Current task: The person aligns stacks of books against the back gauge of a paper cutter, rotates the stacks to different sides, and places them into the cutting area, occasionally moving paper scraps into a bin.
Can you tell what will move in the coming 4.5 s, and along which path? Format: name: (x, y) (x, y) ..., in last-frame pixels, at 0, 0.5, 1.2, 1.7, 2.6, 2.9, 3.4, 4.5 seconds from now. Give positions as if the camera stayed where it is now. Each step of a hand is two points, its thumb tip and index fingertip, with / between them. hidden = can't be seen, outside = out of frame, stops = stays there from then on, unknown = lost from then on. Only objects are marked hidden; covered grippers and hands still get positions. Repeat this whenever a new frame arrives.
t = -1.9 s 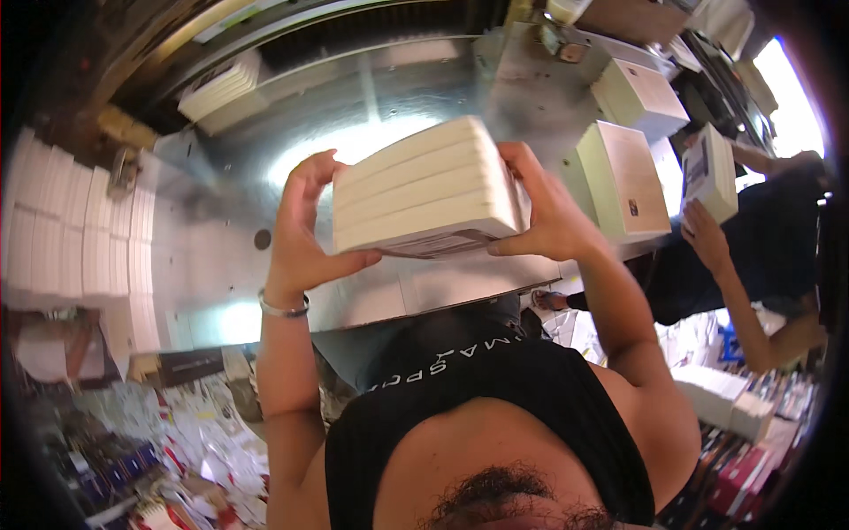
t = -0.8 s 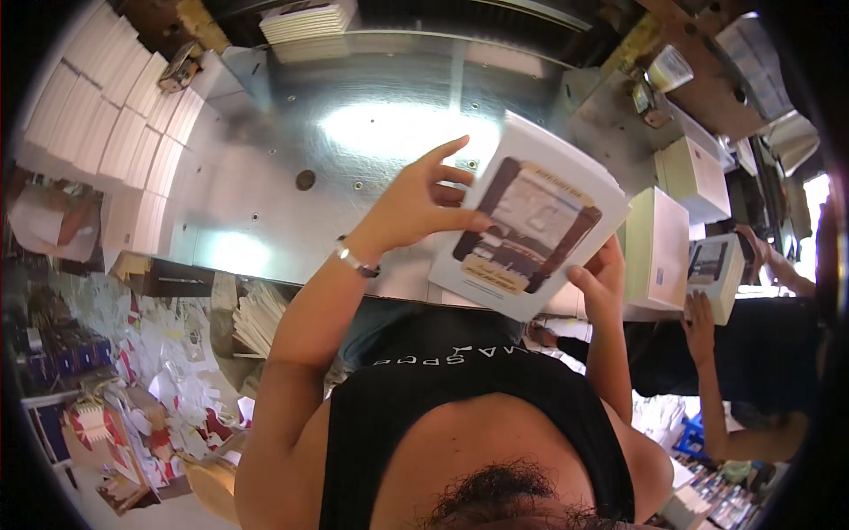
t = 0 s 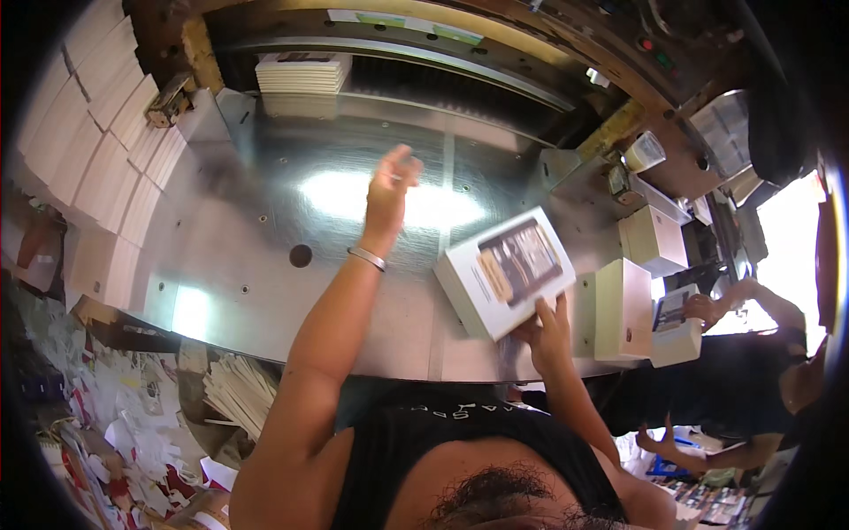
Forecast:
stack of white paperback books: (507, 273) (414, 98) (384, 92) (388, 85) stops
stack of white paperback books: (677, 326) (677, 326) (677, 326) (677, 326) (677, 326) (670, 326) (668, 328) (520, 319)
left hand: (415, 164)/(412, 152) (319, 146)/(330, 141) (317, 149)/(333, 145) (311, 135)/(330, 138) (566, 345)/(572, 310) (578, 372)/(586, 334) (620, 272)/(605, 289) (413, 302)/(384, 219)
right hand: (541, 294)/(550, 277) (418, 104)/(452, 123) (410, 61)/(416, 96) (387, 116)/(398, 105) (606, 352)/(644, 349) (607, 353)/(639, 352) (598, 364)/(620, 356) (533, 321)/(542, 259)

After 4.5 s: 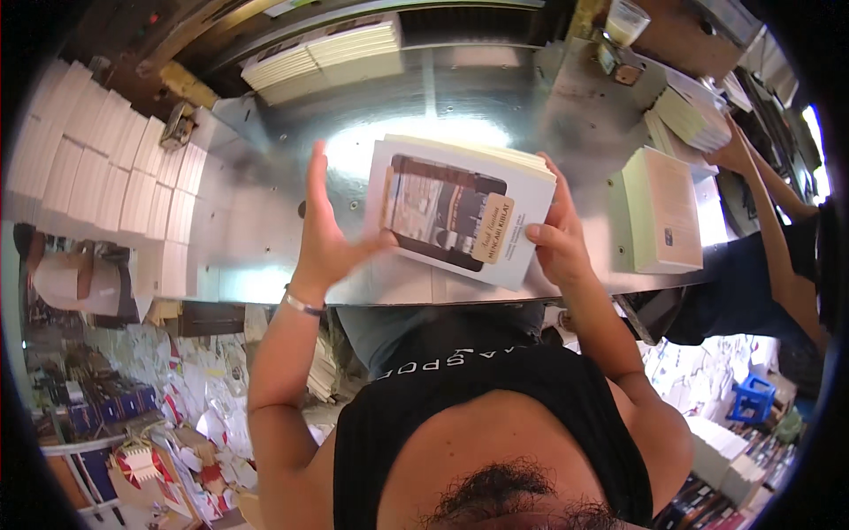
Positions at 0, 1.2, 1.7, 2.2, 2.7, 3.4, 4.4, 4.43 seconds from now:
stack of white paperback books: (459, 209) (417, 223) (413, 219) (426, 207) (422, 208) (542, 228) (470, 56) (468, 54)
left hand: (386, 222)/(343, 154) (413, 270)/(388, 208) (398, 268)/(369, 202) (391, 272)/(354, 189) (394, 273)/(363, 203) (534, 197)/(508, 153) (377, 97)/(390, 95) (369, 98)/(382, 96)
right hand: (531, 224)/(538, 158) (473, 240)/(429, 172) (482, 239)/(447, 171) (477, 263)/(475, 193) (483, 254)/(477, 179) (585, 258)/(576, 253) (487, 64)/(517, 74) (477, 58)/(522, 72)

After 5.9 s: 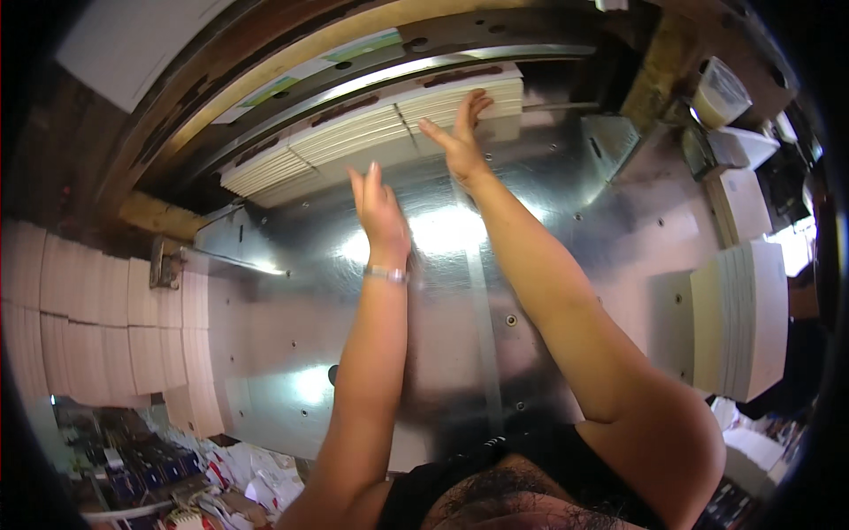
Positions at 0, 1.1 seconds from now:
left hand: (368, 166)/(354, 164) (369, 116)/(341, 129)

